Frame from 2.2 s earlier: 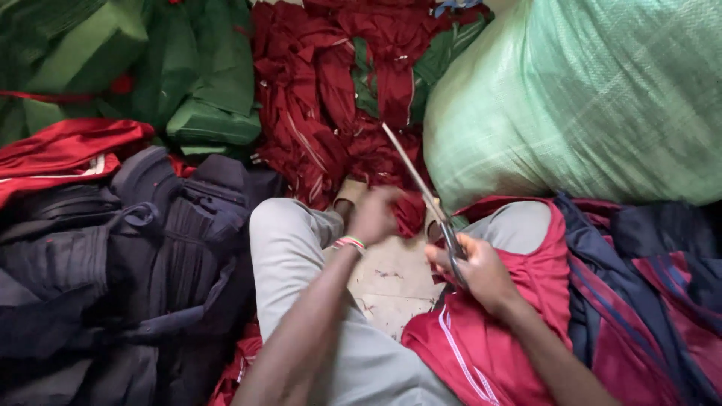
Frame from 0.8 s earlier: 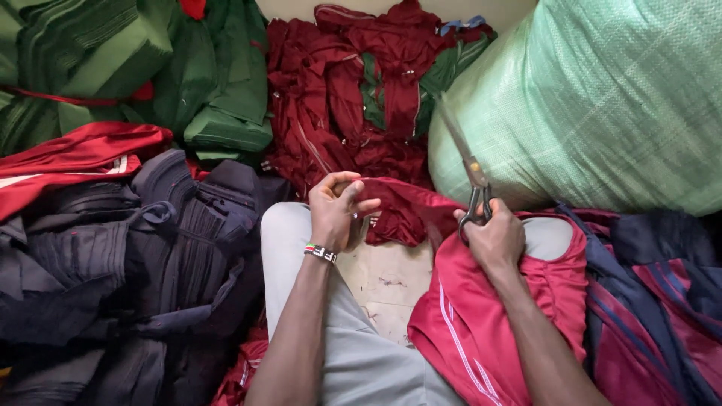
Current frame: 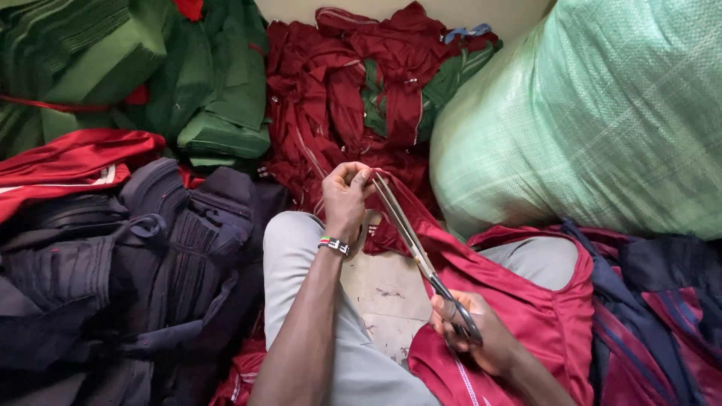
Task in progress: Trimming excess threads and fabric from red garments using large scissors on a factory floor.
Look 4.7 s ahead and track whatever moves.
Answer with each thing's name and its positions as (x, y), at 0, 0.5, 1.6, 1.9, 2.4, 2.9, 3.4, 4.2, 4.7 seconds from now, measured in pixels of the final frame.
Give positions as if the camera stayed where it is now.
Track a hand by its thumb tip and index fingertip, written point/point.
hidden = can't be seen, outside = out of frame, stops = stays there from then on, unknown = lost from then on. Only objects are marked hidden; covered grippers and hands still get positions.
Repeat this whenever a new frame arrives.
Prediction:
large black-handled scissors: (423, 261) (427, 242) (473, 194) (484, 196) (485, 204) (493, 194) (481, 185) (492, 176) (452, 238)
red garment with white stripes: (513, 310) (518, 316) (513, 340) (512, 346) (522, 325) (534, 310) (482, 304) (489, 322) (513, 308)
left hand: (367, 172)/(370, 169) (385, 180)/(386, 181) (398, 216)/(402, 216) (407, 233)/(405, 236) (470, 232)/(466, 229) (480, 204)/(477, 203) (454, 242)/(442, 235) (424, 214)/(419, 202) (398, 187)/(402, 187)
right hand: (438, 296)/(437, 311) (430, 283)/(425, 289) (450, 249)/(455, 245) (456, 250)/(461, 247) (463, 255)/(467, 252) (468, 254)/(470, 243) (464, 246)/(470, 219) (456, 226)/(477, 234) (460, 287)/(455, 297)

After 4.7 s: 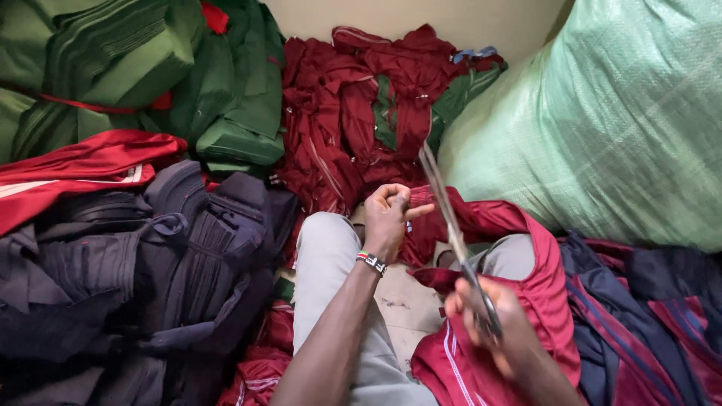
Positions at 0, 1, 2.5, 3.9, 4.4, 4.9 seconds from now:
large black-handled scissors: (456, 241) (457, 246) (456, 248) (454, 247) (503, 240) (522, 242)
red garment with white stripes: (513, 310) (511, 298) (520, 312) (520, 305) (501, 328) (513, 329)
left hand: (404, 193)/(408, 194) (404, 198)/(408, 188) (410, 195)/(414, 192) (423, 203)/(422, 197) (434, 193)/(429, 187) (455, 205)/(452, 191)
right hand: (463, 287)/(458, 298) (455, 293)/(447, 300) (449, 285)/(452, 297) (448, 286)/(449, 297) (504, 298)/(546, 290) (530, 302)/(570, 293)

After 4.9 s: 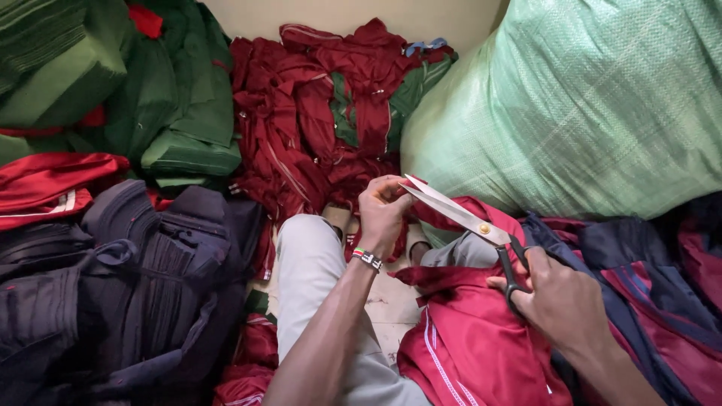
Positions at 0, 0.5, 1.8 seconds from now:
large black-handled scissors: (481, 229) (483, 236) (506, 234)
right hand: (494, 288)/(529, 274) (491, 297)/(524, 291) (521, 294)/(552, 291)

